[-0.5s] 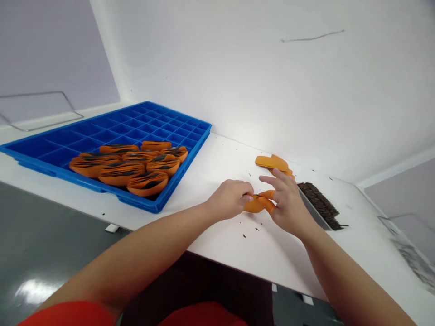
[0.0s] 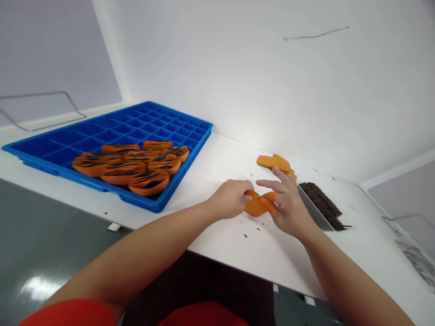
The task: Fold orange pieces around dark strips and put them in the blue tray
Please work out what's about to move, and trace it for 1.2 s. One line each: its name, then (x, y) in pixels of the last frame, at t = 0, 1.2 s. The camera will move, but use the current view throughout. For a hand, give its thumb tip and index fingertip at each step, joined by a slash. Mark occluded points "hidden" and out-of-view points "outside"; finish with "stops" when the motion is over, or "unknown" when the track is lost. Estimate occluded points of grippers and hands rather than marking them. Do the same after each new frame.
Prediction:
right hand: (268, 197)/(264, 204) (257, 197)/(255, 202)

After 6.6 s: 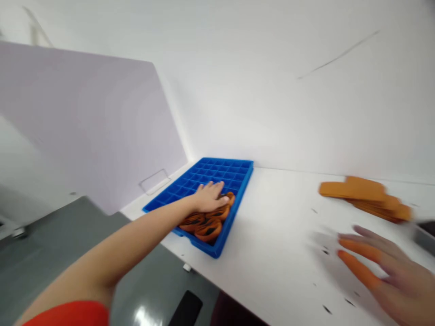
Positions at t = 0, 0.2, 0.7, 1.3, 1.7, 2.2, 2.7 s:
orange pouch: (336, 189) (336, 189) (336, 189) (341, 187) (335, 191) (338, 190) (338, 179)
left hand: (226, 198)/(221, 183) (224, 190)/(219, 178) (317, 184)/(309, 166) (333, 196)/(336, 181) (331, 194)/(332, 182) (330, 187)/(331, 182) (329, 174)/(330, 178)
right hand: (336, 254)/(334, 241) (339, 246)/(335, 241) (340, 251)/(333, 243) (340, 254)/(333, 243) (339, 254)/(334, 246) (338, 253)/(333, 244) (365, 231)/(372, 216)

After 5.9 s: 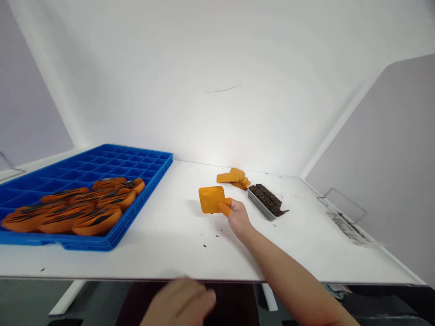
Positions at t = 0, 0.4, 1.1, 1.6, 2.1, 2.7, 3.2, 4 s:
orange pouch: (211, 199) (212, 211) (218, 214) (218, 212) (215, 220) (214, 225) (213, 222) (206, 215)
left hand: (196, 308)/(214, 297) (200, 212)/(210, 208) (216, 206)/(216, 214) (216, 216)/(216, 194) (213, 220)/(220, 209) (211, 228)/(212, 220) (207, 220)/(207, 221) (193, 219)/(194, 224)
right hand: (216, 204)/(222, 210) (218, 203)/(213, 212) (217, 204)/(222, 216) (215, 210)/(219, 213) (208, 222)/(218, 225) (210, 227)/(220, 229) (215, 217)/(213, 220) (248, 201)/(249, 196)

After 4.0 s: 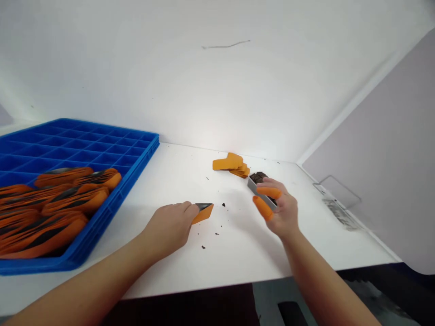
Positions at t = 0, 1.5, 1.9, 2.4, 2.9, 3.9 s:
orange pouch: (202, 212) (204, 214) (204, 217) (203, 219) (200, 217) (195, 224)
dark brown strip: hidden (304, 185) (220, 206) (210, 208) (209, 203) (202, 206)
left hand: (186, 218)/(187, 222) (185, 220)/(191, 220) (187, 221)/(196, 217) (185, 222)/(194, 218) (187, 216)/(199, 208) (190, 211)/(190, 213)
right hand: (255, 196)/(256, 191) (306, 188)/(307, 181) (225, 208)/(225, 197) (219, 208)/(218, 208) (220, 203)/(220, 204) (212, 211)/(204, 207)

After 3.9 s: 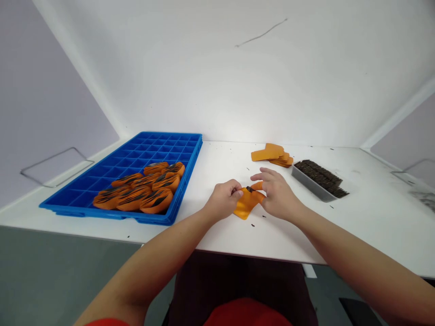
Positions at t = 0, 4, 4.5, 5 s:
left hand: (240, 192)/(240, 194) (176, 162)/(171, 167) (214, 134)/(204, 141) (263, 162)/(263, 149)
right hand: (259, 194)/(251, 190) (253, 190)/(253, 185) (255, 192)/(254, 186) (264, 185)/(262, 181)

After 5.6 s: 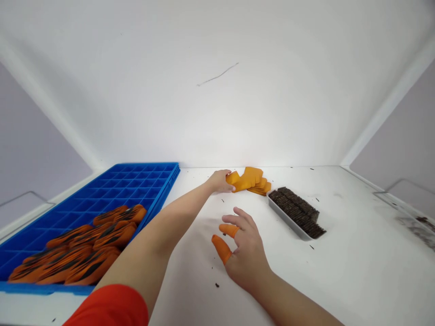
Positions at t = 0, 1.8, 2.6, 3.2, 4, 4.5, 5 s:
orange pouch: (233, 178) (217, 231) (220, 238) (219, 249) (212, 244) (218, 239) (220, 242)
left hand: (235, 189)/(231, 172) (200, 213)/(210, 207) (217, 243)/(219, 229) (216, 240)/(219, 232) (208, 236)/(211, 236) (207, 233)/(214, 235) (208, 235)/(215, 237)
right hand: (220, 236)/(220, 230) (225, 229)/(225, 228) (221, 241)/(229, 229) (217, 240)/(224, 237) (219, 230)/(220, 223) (327, 241)/(326, 225) (315, 237)/(326, 226)

